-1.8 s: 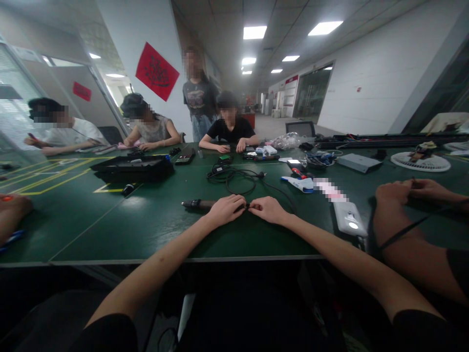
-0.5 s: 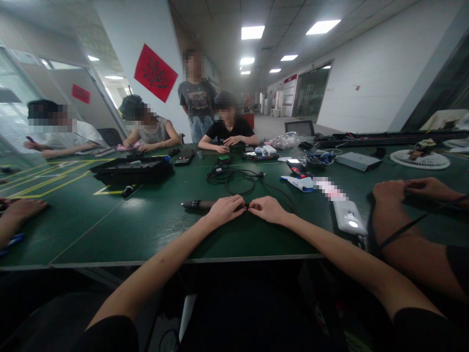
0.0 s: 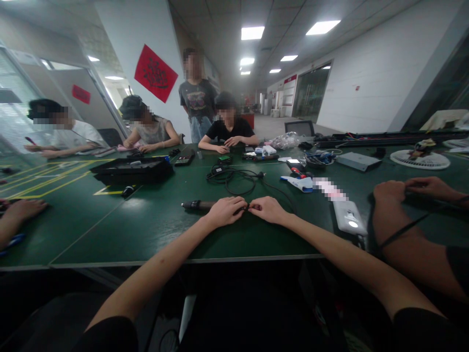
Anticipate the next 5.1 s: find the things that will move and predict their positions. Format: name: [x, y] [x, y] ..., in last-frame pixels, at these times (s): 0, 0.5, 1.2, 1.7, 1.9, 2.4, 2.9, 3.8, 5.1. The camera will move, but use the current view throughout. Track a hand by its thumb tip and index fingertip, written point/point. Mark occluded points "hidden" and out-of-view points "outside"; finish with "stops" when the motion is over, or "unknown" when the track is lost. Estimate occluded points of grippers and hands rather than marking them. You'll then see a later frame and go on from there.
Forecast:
black and brown electric screwdriver: [210, 205] [210, 205] [196, 205] [124, 215] [121, 216] [154, 209] [198, 203] [198, 202] [209, 206]
left hand: [244, 211]/[246, 206] [243, 208]/[245, 206] [229, 201]/[231, 200] [164, 194]/[162, 195] [166, 196]/[161, 197] [206, 201]/[204, 204] [251, 213]/[252, 212] [221, 212]/[226, 204] [242, 212]/[240, 210]
right hand: [250, 209]/[251, 210] [250, 210]/[250, 209] [253, 202]/[253, 202] [255, 203]/[254, 203] [255, 202]/[254, 203] [255, 200]/[252, 199] [251, 209]/[253, 209] [249, 218]/[249, 217] [251, 210]/[251, 210]

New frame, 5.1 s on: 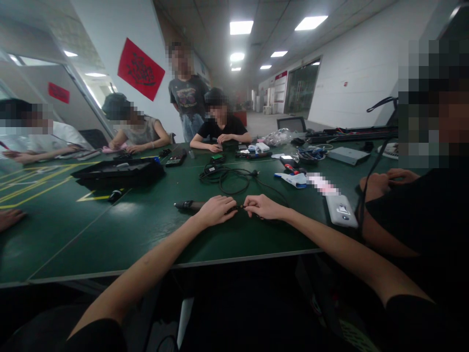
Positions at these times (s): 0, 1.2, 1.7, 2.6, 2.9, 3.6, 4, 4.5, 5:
left hand: [236, 211]/[235, 209] [237, 211]/[238, 208] [237, 211]/[238, 206] [236, 210]/[238, 206] [236, 209]/[238, 206] [239, 209]/[247, 201] [238, 208]/[247, 197] stops

